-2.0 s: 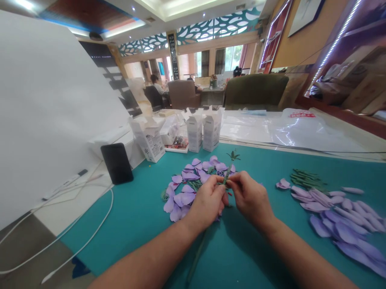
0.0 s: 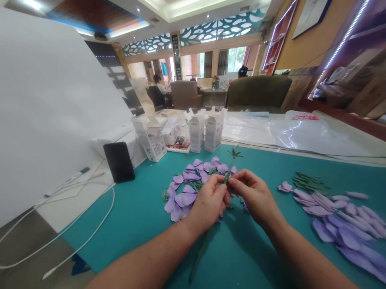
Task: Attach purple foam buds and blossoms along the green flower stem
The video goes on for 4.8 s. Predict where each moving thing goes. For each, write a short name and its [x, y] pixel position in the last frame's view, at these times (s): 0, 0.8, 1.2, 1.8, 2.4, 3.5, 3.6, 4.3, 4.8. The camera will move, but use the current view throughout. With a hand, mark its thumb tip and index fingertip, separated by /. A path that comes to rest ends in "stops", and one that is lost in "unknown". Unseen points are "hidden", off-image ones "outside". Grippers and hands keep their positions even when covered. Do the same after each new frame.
long green flower stem: [213, 216] [213, 214] [214, 214] [214, 215] [215, 216] [212, 213] [212, 213] [208, 208] [208, 210]
left hand: [226, 185]/[229, 184] [224, 185]/[228, 183] [224, 186]/[229, 185] [224, 184]/[228, 182] [224, 187]/[229, 186] [227, 185]/[224, 179] [228, 185]/[225, 180] [220, 178]/[218, 174] [222, 181]/[220, 177]
right hand: [228, 178]/[232, 183] [227, 179]/[229, 183] [227, 179]/[231, 183] [227, 178]/[230, 183] [227, 181]/[231, 184] [236, 172]/[239, 179] [231, 176]/[236, 185] [248, 187]/[243, 189] [241, 199]/[244, 200]

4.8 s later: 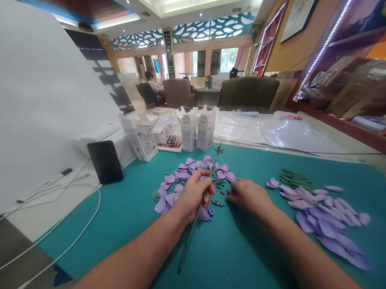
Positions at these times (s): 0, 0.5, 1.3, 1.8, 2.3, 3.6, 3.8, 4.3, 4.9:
long green flower stem: [199, 209] [200, 208] [200, 209] [205, 194] [203, 188] stops
left hand: [213, 179]/[211, 175] [214, 180]/[212, 176] [214, 181]/[214, 177] [213, 185]/[218, 182] [209, 181]/[213, 177] [216, 184]/[213, 180] [214, 183]/[212, 181] [215, 184]/[210, 184] [214, 185]/[210, 186]
right hand: [231, 196]/[234, 197] [233, 195]/[232, 198] [227, 191]/[224, 192] [218, 183]/[220, 184] [216, 184]/[216, 184] [215, 182]/[215, 180] [215, 182]/[215, 181] [215, 182]/[216, 182] [215, 182]/[217, 184]

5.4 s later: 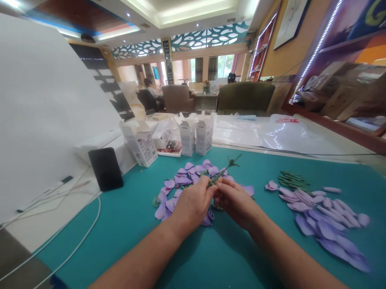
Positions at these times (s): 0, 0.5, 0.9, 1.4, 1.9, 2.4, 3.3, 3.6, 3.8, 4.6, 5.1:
long green flower stem: [204, 190] [208, 187] [202, 185] [200, 209] [201, 215] stops
left hand: [213, 186]/[209, 194] [216, 186]/[211, 196] [208, 173]/[207, 184] [209, 175]/[211, 184] [210, 175]/[214, 187] [213, 177]/[215, 190] [215, 178]/[216, 191] [214, 178]/[216, 191] [215, 179]/[215, 191] stops
right hand: [215, 182]/[216, 189] [217, 182]/[219, 190] [234, 179]/[236, 186] [258, 195]/[253, 197] [243, 189]/[243, 191] [219, 185]/[221, 184] stops

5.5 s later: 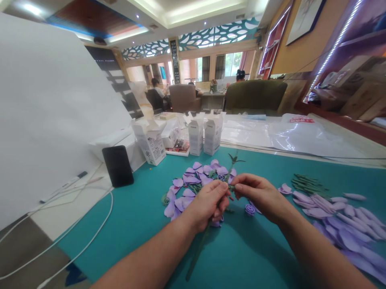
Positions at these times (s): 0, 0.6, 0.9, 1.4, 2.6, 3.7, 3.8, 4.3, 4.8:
left hand: [231, 181]/[228, 194] [231, 181]/[229, 193] [231, 180]/[230, 193] [233, 184]/[228, 196] [233, 183]/[234, 205] [230, 181]/[230, 200] [229, 180]/[229, 199] [225, 178]/[225, 194] [226, 178]/[226, 195]
right hand: [233, 185]/[231, 187] [234, 186]/[233, 186] [235, 186]/[234, 187] [235, 186]/[234, 187] [234, 188]/[236, 191] [232, 180]/[238, 191] [231, 181]/[238, 192] [247, 181]/[244, 184] [254, 194]/[254, 197]

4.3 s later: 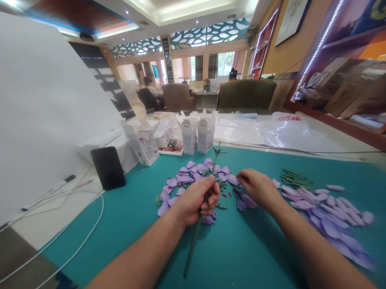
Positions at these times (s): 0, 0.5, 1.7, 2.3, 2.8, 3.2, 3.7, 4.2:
right hand: [239, 178]/[236, 181] [246, 190]/[246, 193] [248, 195]/[244, 197] [227, 180]/[226, 180] [227, 176]/[229, 181] [226, 176]/[227, 181] stops

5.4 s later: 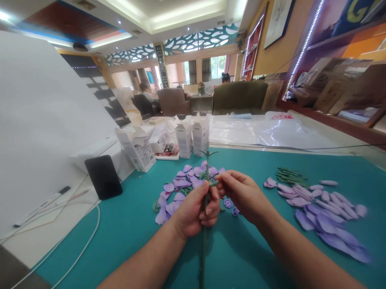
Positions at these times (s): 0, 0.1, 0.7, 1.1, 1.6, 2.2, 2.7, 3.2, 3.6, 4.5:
long green flower stem: [205, 217] [204, 216] [205, 218] [203, 219] [194, 210] [188, 207] [186, 204] [187, 205] [191, 207] [198, 214]
short green branch piece: [214, 183] [213, 183] [215, 186] [214, 187] [201, 175] [192, 168] [189, 165] [191, 167] [195, 172] hidden
left hand: [209, 179]/[215, 198] [209, 178]/[215, 197] [211, 182]/[216, 197] [211, 183]/[214, 198] [196, 170]/[200, 185] [185, 165]/[191, 179] [181, 163]/[188, 177] [183, 164]/[189, 178] [189, 166]/[195, 182] [202, 174]/[205, 190]
right hand: [222, 174]/[216, 180] [224, 170]/[215, 178] [215, 180]/[222, 190] [214, 180]/[220, 192] [238, 162]/[241, 176] [212, 203]/[203, 201] [205, 207]/[200, 205] [214, 194]/[211, 195] [227, 195]/[213, 189] [222, 180]/[223, 184]

